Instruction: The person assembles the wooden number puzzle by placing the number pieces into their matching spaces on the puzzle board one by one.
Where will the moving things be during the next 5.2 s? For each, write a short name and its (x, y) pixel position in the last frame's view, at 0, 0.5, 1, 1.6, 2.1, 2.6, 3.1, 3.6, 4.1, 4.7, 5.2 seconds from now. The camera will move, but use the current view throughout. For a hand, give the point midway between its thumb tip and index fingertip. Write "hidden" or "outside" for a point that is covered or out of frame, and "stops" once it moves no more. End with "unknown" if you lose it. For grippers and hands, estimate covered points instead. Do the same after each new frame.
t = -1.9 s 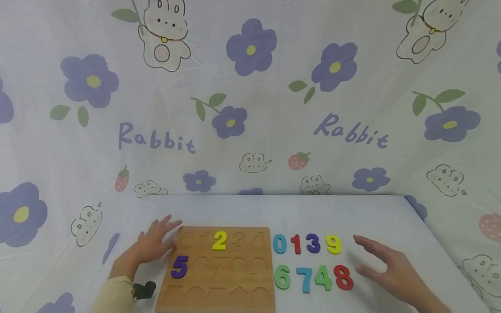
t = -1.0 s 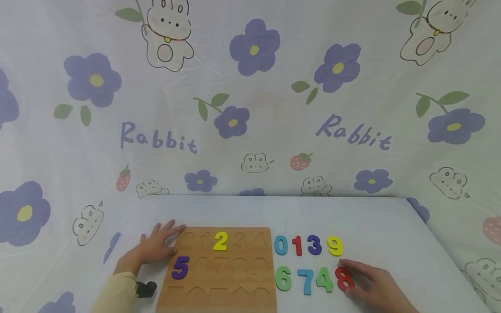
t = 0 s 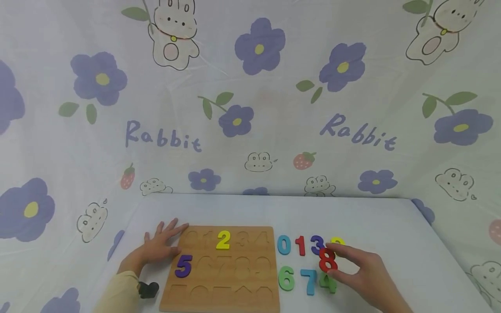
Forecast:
red number 8 piece: (327, 260) (293, 244) (258, 251) (244, 266) stops
green number 4 piece: (328, 282) (328, 282) (328, 282) (328, 282) (328, 282) (328, 282) (328, 282) (328, 282) (328, 280) (328, 281) (331, 265)
right hand: (322, 248) (289, 233) (259, 240) (244, 254) (243, 257) (265, 251) (303, 254) (324, 263) (322, 268) (323, 270) (328, 254)

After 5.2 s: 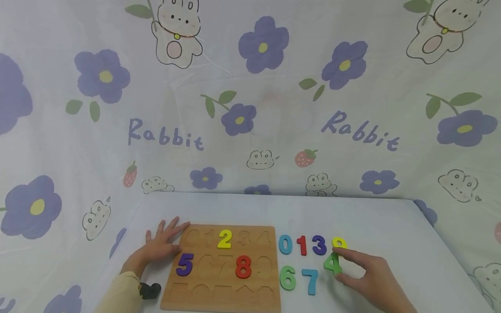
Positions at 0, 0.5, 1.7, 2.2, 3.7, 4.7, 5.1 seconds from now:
green number 4 piece: (333, 263) (310, 236) (268, 232) (263, 239) stops
right hand: (329, 253) (310, 227) (271, 225) (265, 231) (300, 236) (309, 264) (307, 268)

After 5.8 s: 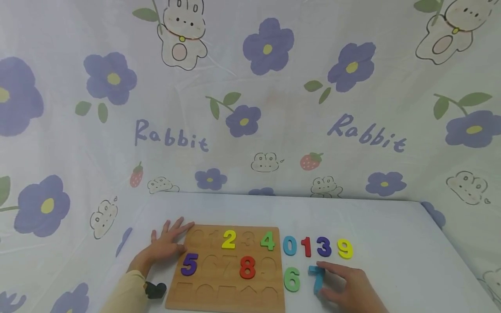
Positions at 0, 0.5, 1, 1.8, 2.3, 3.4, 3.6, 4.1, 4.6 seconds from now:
blue number 7 piece: (318, 278) (304, 260) (271, 251) (235, 261) (229, 264) stops
right hand: (313, 267) (301, 250) (273, 243) (237, 252) (231, 257) (270, 244) (281, 246) (294, 256) (291, 264)

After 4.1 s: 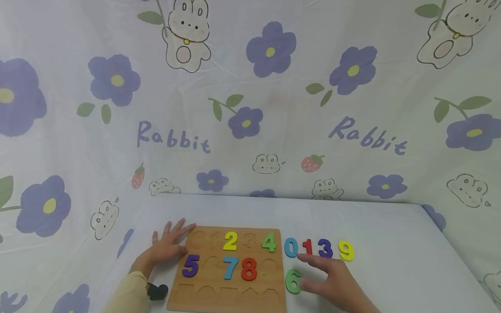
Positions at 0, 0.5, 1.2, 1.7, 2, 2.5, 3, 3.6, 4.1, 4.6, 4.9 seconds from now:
green number 6 piece: (293, 281) (293, 281) (293, 280) (293, 276) (284, 264) (252, 249) (227, 252) (215, 261) (210, 268) stops
right hand: (295, 258) (293, 266) (291, 269) (291, 263) (284, 253) (256, 238) (233, 241) (220, 250) (216, 258) (216, 258) (218, 254)

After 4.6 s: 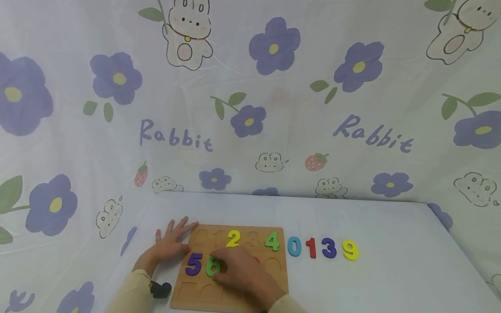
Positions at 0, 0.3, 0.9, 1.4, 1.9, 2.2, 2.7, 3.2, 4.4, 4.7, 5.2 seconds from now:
yellow number 9 piece: (351, 250) (351, 250) (351, 250) (351, 250) (351, 250) (351, 249) (350, 248) (344, 244) (288, 257) (279, 267) (272, 271)
right hand: (219, 257) (221, 253) (278, 242) (336, 239) (345, 240) (343, 240) (342, 241) (338, 236) (286, 248) (277, 257) (270, 260)

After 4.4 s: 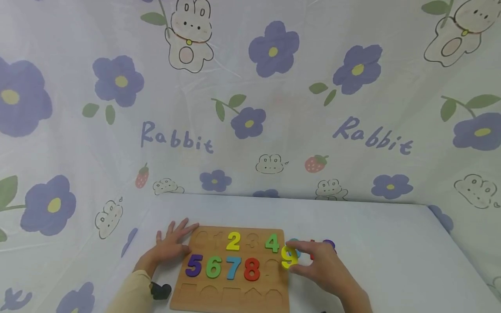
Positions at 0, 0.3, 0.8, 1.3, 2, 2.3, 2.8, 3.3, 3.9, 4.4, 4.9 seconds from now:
yellow number 9 piece: (290, 256) (280, 266) (273, 270) stops
right hand: (287, 248) (278, 256) (272, 259) (272, 260) (318, 240) (334, 237) (342, 236) (338, 238) (328, 239) stops

